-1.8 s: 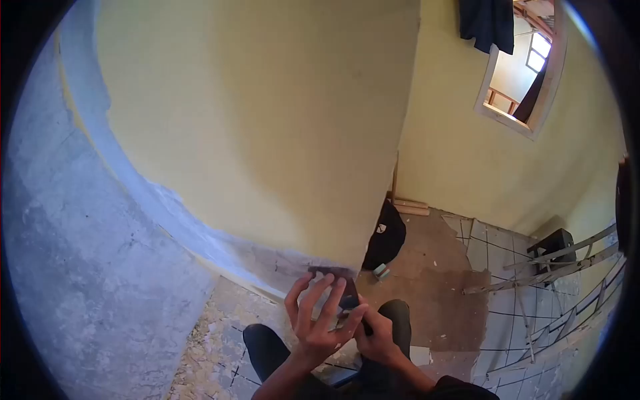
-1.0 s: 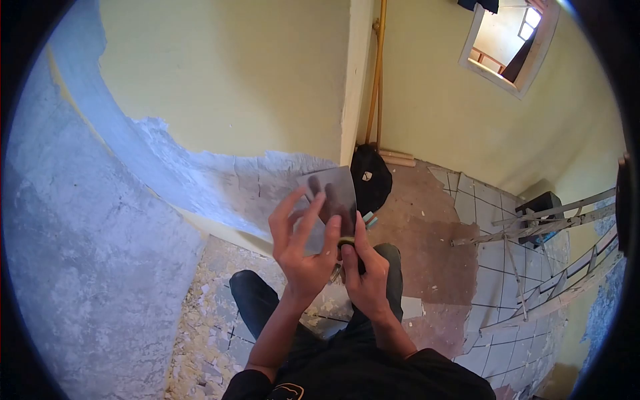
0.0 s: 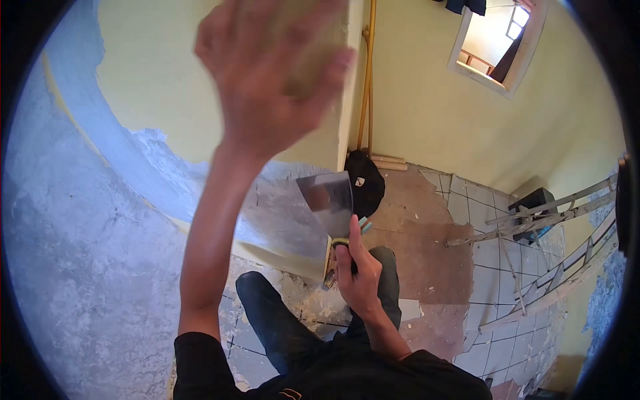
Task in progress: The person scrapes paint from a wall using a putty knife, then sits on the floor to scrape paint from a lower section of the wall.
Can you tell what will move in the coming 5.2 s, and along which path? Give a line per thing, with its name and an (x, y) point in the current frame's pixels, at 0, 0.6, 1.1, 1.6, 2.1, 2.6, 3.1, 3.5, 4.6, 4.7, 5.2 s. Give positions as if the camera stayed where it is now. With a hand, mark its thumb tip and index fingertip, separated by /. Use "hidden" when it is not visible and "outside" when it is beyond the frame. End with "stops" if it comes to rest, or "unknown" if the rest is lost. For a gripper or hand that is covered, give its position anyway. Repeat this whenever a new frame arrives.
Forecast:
putty knife with black and yellow handle: (335, 218) (334, 222) (333, 221) (332, 218) (329, 206) (356, 211) (356, 213) (354, 218) stops
left hand: (313, 37)/(316, 2) (342, 62)/(356, 18) (344, 64)/(354, 26) (336, 53)/(357, 22) (336, 49)/(357, 21) (334, 51)/(352, 27) (330, 49)/(342, 30) (325, 48)/(340, 30) (326, 54)/(341, 39) unknown
right hand: (337, 250)/(349, 219) (333, 253)/(348, 224) (332, 249)/(344, 221) (338, 247)/(349, 217) (332, 240)/(345, 209) (356, 242)/(378, 212) (351, 245)/(371, 217) (347, 251)/(368, 224) (349, 252)/(378, 225) (350, 247)/(379, 221) (347, 248)/(372, 223)

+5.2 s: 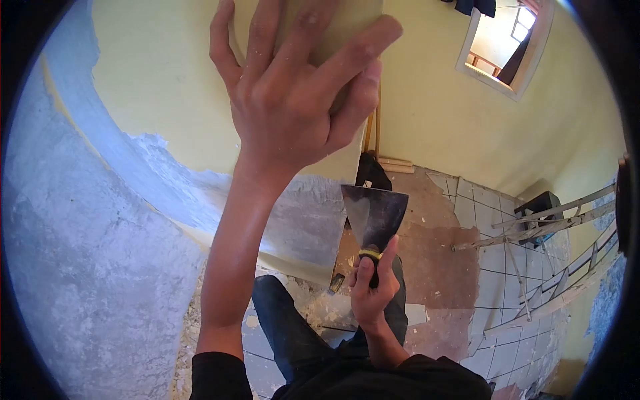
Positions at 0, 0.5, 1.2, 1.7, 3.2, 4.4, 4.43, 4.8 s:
putty knife with black and yellow handle: (372, 230) (373, 228) (367, 230) (357, 225) (329, 234) (351, 235) stops
left hand: (346, 52)/(364, 33) (353, 55)/(368, 40) (356, 60)/(361, 35) (345, 60)/(354, 26) (370, 65)/(379, 28) (339, 238)/(351, 237) (340, 239)/(352, 238) (335, 246)/(350, 252)
right hand: (360, 260)/(386, 235) (364, 260)/(393, 234) (357, 263)/(380, 236) (349, 256)/(370, 228) (330, 266)/(347, 238) (351, 268)/(367, 231) (349, 268)/(366, 231) (343, 269)/(366, 238)

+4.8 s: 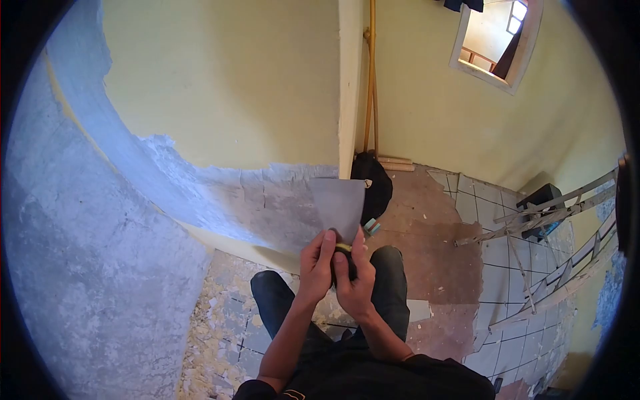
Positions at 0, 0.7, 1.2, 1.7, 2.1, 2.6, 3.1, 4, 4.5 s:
putty knife with black and yellow handle: (343, 223) (349, 218) (341, 216) (341, 212) (347, 220) (347, 215) (306, 248) (246, 262) (269, 282)
left hand: (328, 232)/(343, 239) (293, 232)/(302, 235) (335, 68)/(346, 41) (348, 61)/(325, 41) (339, 62)/(322, 42) (336, 60)/(318, 41) (285, 234)/(279, 217) (227, 252)/(222, 246) (251, 275)/(243, 267)
right hand: (336, 255)/(356, 224) (341, 249)/(364, 217) (331, 244)/(357, 213) (332, 245)/(359, 216) (332, 249)/(353, 226) (338, 247)/(359, 219) (322, 280)/(329, 230) outside outside

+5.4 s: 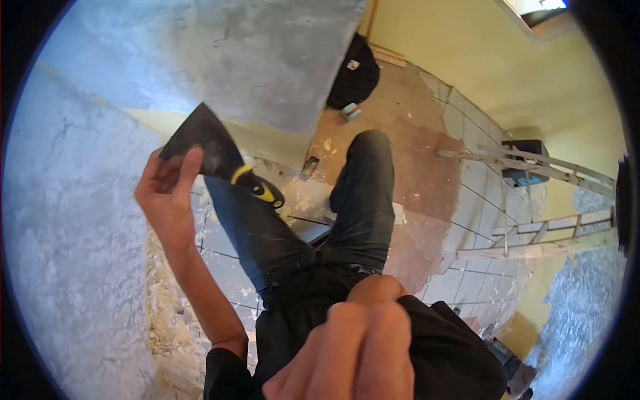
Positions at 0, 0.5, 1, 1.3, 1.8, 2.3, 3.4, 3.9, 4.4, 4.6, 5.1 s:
putty knife with black and yellow handle: (223, 160) (240, 165) (243, 163) (245, 162) (368, 108) (394, 47) (400, 67) (385, 63) (393, 51) stops
left hand: (193, 153)/(183, 145) (217, 158)/(208, 152) unknown

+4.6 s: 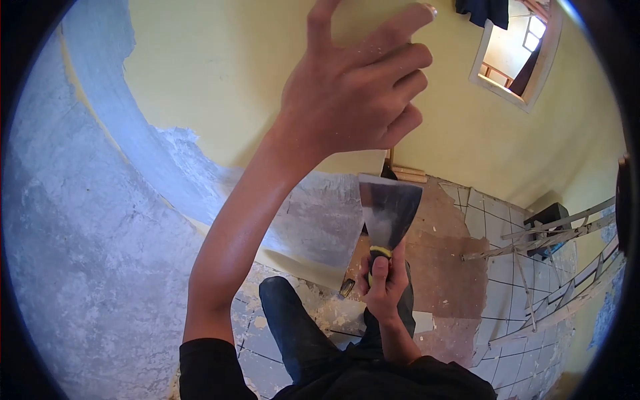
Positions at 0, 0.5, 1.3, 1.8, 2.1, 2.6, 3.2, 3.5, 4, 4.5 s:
putty knife with black and yellow handle: (385, 226) (384, 229) (279, 355) (236, 393) (323, 278) (390, 251) (388, 247) (390, 241) (422, 250) (416, 243)
left hand: (404, 84)/(394, 86) (386, 104)/(409, 97) (257, 331)/(255, 325) (250, 288)/(250, 282) (258, 239)/(259, 234) (368, 143)/(391, 131) (383, 119)/(385, 124) stops
right hand: (380, 257)/(392, 225) (380, 262)/(395, 230) (261, 380)/(252, 375) (264, 391)/(257, 388) (338, 299)/(327, 297) (401, 280)/(387, 268) (397, 278)/(389, 256) (397, 272)/(390, 252) (422, 272)/(418, 262) (413, 308)/(412, 306)

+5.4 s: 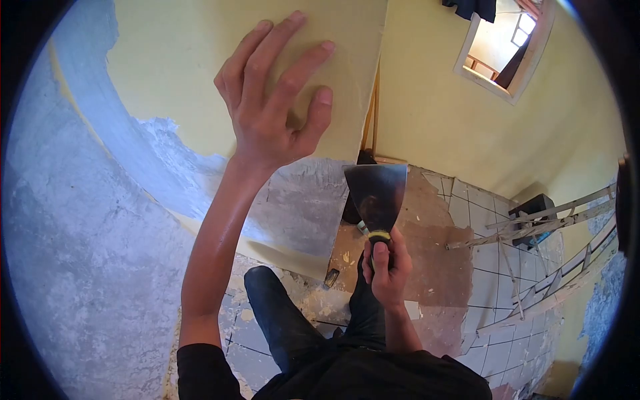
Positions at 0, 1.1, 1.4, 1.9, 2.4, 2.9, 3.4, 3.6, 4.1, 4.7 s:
left hand: (322, 86)/(321, 45) (337, 94)/(332, 48) stops

